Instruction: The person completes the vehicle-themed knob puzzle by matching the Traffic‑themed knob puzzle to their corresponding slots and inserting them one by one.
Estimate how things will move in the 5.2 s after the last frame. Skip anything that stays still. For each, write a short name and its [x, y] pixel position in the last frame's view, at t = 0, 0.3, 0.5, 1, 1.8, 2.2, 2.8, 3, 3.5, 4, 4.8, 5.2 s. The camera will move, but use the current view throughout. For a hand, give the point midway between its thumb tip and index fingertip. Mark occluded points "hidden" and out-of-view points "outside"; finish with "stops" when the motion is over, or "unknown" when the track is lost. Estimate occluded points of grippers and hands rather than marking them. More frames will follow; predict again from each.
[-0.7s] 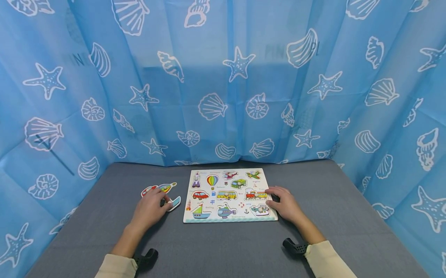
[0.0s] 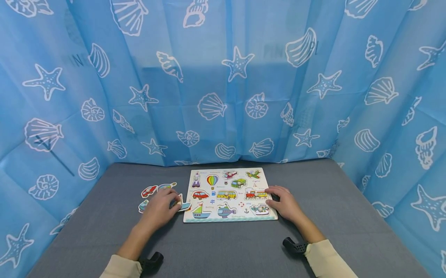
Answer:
sailboat puzzle piece: [181, 205] [189, 209] [193, 210] [198, 211] stops
left hand: [184, 205] [190, 208] [194, 209] [200, 211] [204, 212] [205, 212] [201, 207] [198, 206] [192, 202] [180, 194] [168, 188] [169, 188]

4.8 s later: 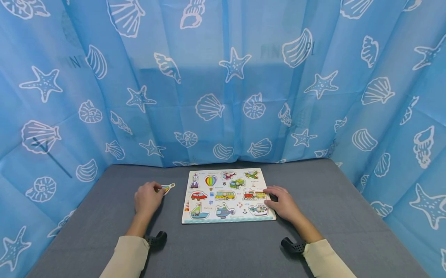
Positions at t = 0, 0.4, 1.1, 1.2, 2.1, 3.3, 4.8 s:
hot-air balloon puzzle piece: [164, 189] [165, 189] [165, 189] [165, 189] [174, 182] [199, 180] [210, 180]
left hand: [166, 189] [167, 190] [168, 190] [168, 190] [178, 184] [204, 182] [216, 183]

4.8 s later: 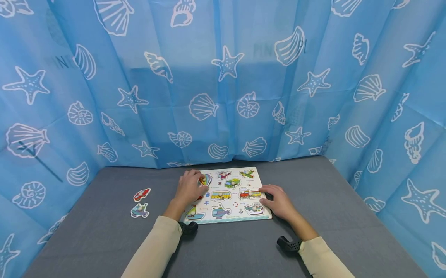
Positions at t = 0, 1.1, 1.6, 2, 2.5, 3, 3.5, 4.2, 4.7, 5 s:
left hand: [211, 183] [211, 182] [200, 179] [184, 180] [168, 185] [160, 187] [153, 190] [147, 195] [147, 194] [152, 192]

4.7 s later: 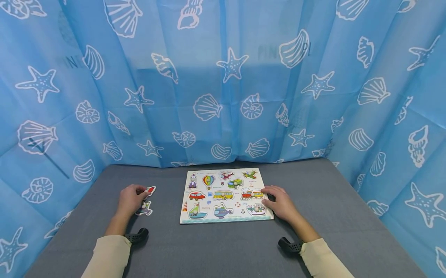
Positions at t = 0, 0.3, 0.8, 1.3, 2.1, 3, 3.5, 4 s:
red car puzzle piece: [148, 192] [152, 190] [159, 190] [170, 191] [187, 195] [197, 194] stops
left hand: [151, 193] [155, 191] [163, 189] [175, 190] [192, 194] [202, 195] stops

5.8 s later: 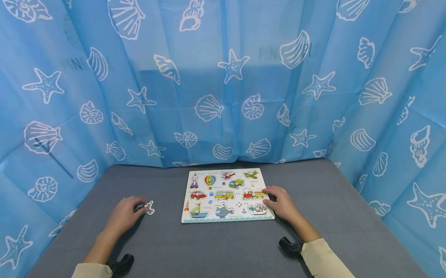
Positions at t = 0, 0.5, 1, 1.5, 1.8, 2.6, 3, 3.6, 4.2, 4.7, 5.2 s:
blue submarine puzzle piece: [145, 208] [145, 208] [146, 208] [153, 205] [158, 207] [178, 207] [190, 206] [209, 200] [223, 201] [226, 209] [225, 211]
left hand: [152, 207] [151, 208] [152, 207] [157, 205] [162, 206] [183, 206] [194, 205] [215, 198] [227, 202] [230, 207] [229, 209]

